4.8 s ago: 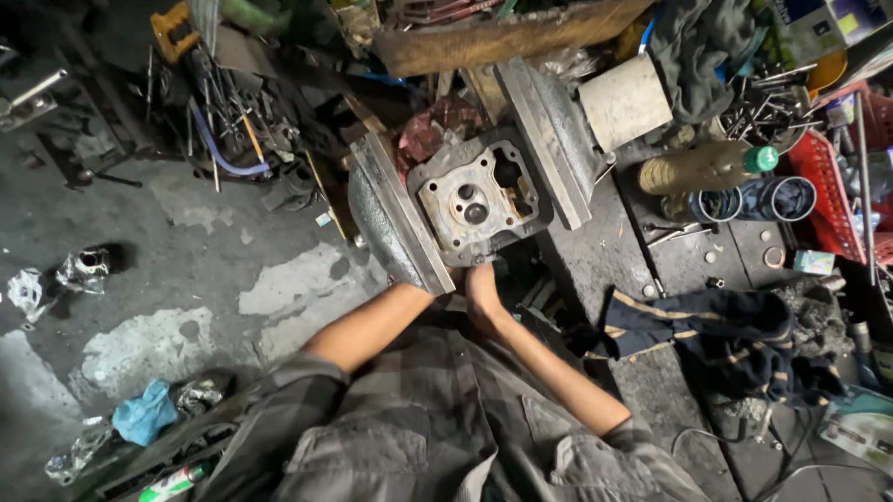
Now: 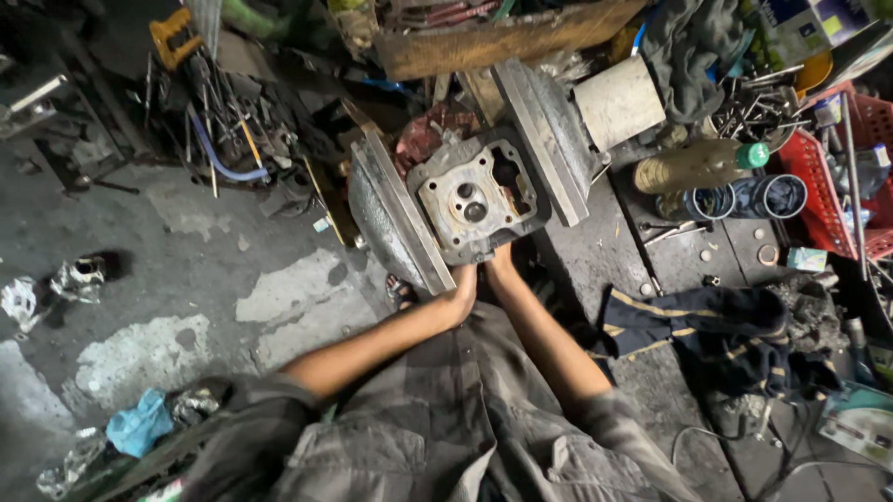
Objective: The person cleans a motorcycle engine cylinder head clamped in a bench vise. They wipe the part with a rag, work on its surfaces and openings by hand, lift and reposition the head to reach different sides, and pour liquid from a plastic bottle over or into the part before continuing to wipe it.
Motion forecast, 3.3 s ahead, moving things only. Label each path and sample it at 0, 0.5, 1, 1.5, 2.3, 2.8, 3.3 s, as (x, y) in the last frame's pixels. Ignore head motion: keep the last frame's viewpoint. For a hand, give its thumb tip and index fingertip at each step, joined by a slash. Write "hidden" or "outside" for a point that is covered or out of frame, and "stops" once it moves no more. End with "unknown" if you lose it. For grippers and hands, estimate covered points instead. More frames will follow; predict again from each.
right hand: (475, 209)/(468, 193) (478, 213)/(467, 206) (481, 214)/(469, 204) (481, 217)/(470, 210) (480, 221)/(472, 210) (470, 218)/(452, 212) (472, 220)/(469, 203)

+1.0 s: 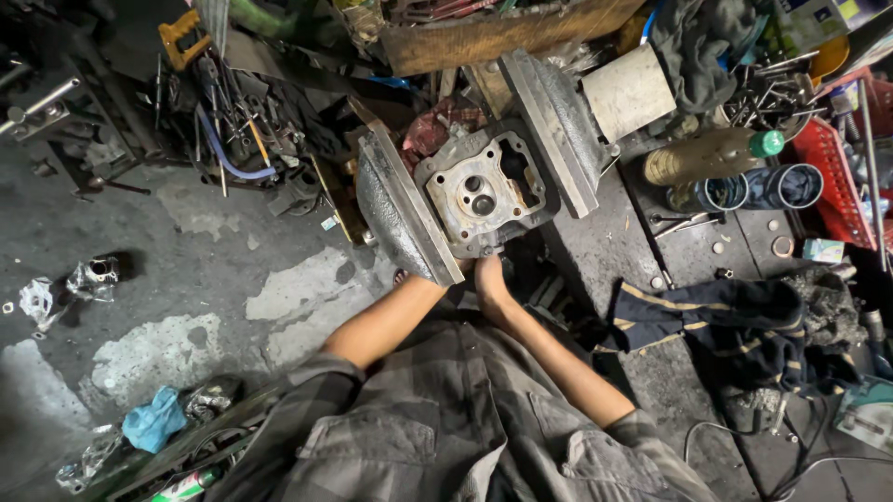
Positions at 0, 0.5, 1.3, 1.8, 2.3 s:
right hand: (488, 209)/(477, 200) (489, 213)/(477, 205) (488, 216)/(480, 206) (478, 213)/(460, 207) (480, 215)/(477, 199)

